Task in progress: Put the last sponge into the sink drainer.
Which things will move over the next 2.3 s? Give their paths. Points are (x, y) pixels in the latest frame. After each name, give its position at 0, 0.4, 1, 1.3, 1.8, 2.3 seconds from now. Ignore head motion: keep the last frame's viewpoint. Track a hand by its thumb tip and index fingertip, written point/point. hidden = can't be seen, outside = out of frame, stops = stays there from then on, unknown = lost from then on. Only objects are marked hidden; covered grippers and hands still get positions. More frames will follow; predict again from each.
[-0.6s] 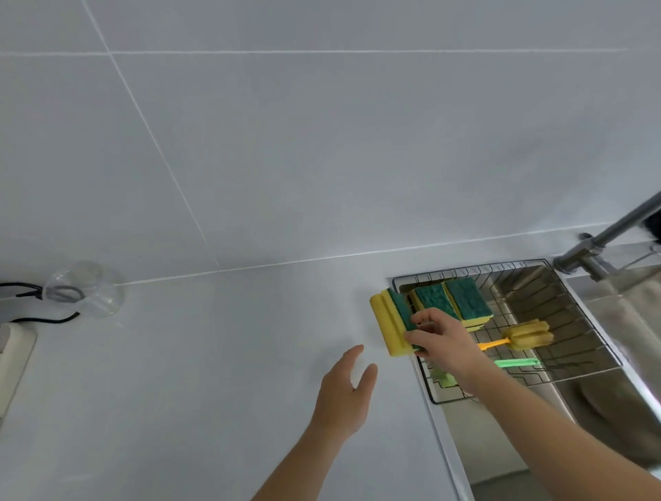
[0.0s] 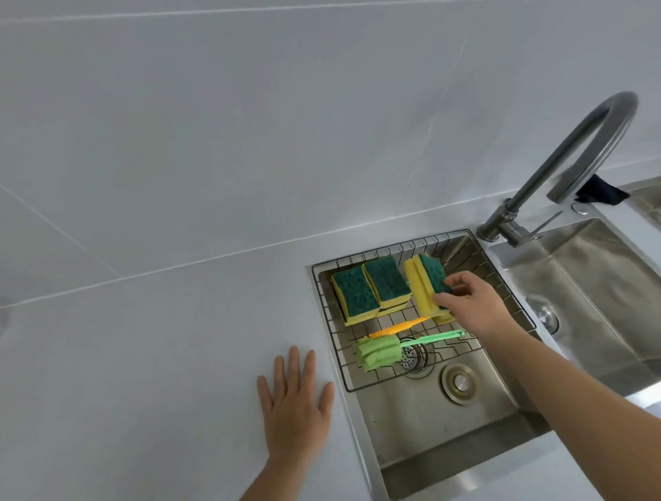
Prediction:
yellow and green sponge: (428, 285) (436, 272) (416, 278) (414, 280) (414, 279) (418, 283)
right hand: (433, 299)/(440, 285) (437, 281)/(445, 266) (421, 293)/(419, 273) (423, 292)/(416, 265) (421, 291)/(416, 264) (432, 290)/(429, 285)

